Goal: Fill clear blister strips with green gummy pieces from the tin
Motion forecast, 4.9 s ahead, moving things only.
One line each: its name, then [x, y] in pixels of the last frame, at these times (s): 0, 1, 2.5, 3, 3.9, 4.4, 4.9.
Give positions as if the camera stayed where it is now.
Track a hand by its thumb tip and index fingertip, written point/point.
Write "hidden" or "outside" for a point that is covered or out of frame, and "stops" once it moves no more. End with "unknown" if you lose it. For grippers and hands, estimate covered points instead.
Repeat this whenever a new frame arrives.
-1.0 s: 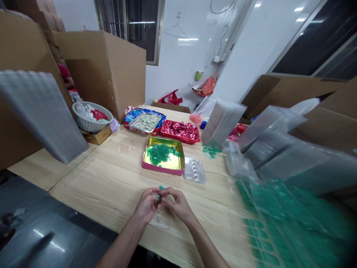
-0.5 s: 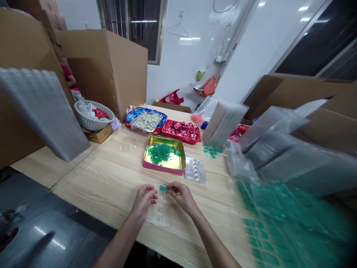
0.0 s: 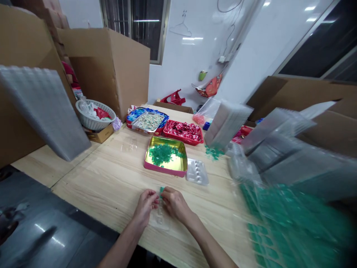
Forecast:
handful of green gummies: hidden hidden [163, 193] [161, 202] [160, 201] [161, 204] [153, 207]
left hand: [158, 193]/[156, 193] [162, 193]/[157, 196] [162, 180]/[167, 183] [164, 201]/[161, 200] [164, 199]/[160, 197] [162, 203]/[161, 202] [150, 183]/[160, 191]
right hand: [167, 199]/[163, 203] [172, 177]/[168, 179] [169, 194]/[166, 189] [165, 203]/[167, 197] [166, 197]/[167, 194] [166, 203]/[162, 204] [160, 206]/[155, 206]

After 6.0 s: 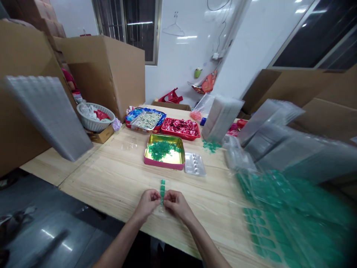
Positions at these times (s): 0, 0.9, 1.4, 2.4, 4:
clear blister strip: [162, 198] [162, 198] [162, 198] [162, 195] outside
handful of green gummies: [162, 199] [152, 201] [159, 199] [163, 208] hidden
left hand: [161, 201]/[161, 198] [147, 178]/[159, 185] [158, 190]/[161, 192] [159, 206]/[164, 207] unknown
right hand: [163, 202]/[165, 201] [159, 203]/[154, 201] [160, 201]/[160, 199] [167, 204]/[163, 209] outside

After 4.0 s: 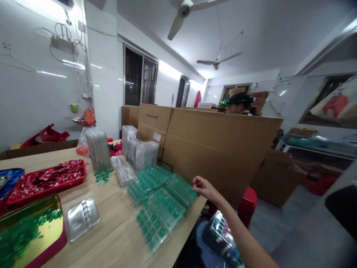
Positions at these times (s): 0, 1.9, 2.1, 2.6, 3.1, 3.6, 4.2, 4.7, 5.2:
handful of green gummies: hidden hidden [22, 241] [12, 251] outside outside outside outside outside
right hand: [193, 189]/[194, 185] [26, 234]/[26, 229] [23, 237]/[23, 229] [6, 262]/[3, 255] outside outside outside outside outside

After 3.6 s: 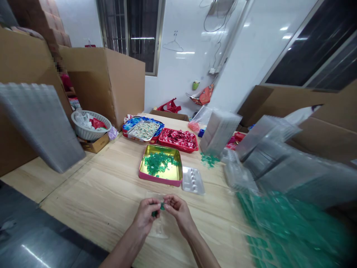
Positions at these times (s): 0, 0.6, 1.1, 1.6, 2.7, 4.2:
handful of green gummies: [155, 213] [151, 200] [148, 192] [149, 202] [151, 204] [152, 211]
left hand: [163, 204]/[159, 204] [159, 194]/[158, 193] [147, 176]/[155, 185] [156, 189]/[157, 194] [147, 182]/[158, 196] [161, 207]/[158, 205]
right hand: [164, 205]/[164, 199] [160, 192]/[161, 194] [162, 191]/[160, 192] [159, 200]/[156, 196] [160, 204]/[153, 201] [162, 209]/[164, 204]

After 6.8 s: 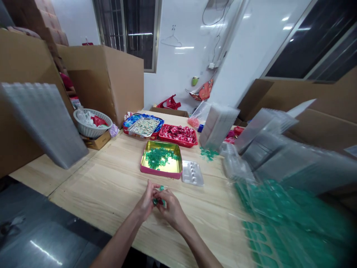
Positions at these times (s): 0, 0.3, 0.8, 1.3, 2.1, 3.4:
left hand: [150, 180]/[160, 187] [162, 200]/[161, 196] [161, 209]/[164, 210] [158, 206]/[162, 206] [162, 200]/[162, 195] [155, 215]/[159, 213]
right hand: [161, 204]/[154, 201] [162, 202]/[163, 199] [167, 209]/[165, 211] [170, 163]/[164, 160] [162, 203]/[163, 199] [163, 187]/[159, 190]

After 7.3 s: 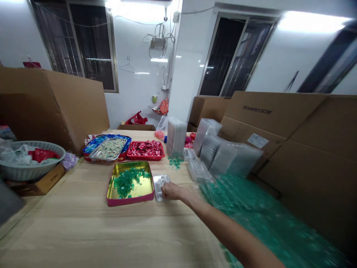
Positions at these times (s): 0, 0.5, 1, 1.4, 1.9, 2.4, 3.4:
clear blister strip: [162, 187] [161, 189] [142, 241] [141, 242] [123, 244] [102, 248] [64, 249]
clear blister strip: hidden hidden [163, 190] [163, 190] [162, 190] [158, 227] [104, 249]
right hand: [166, 195]/[166, 195] [168, 197]/[167, 199] [152, 265]/outside [168, 200]/[168, 201] [166, 200]/[165, 200] [162, 237]/[162, 236] [166, 200]/[166, 200]

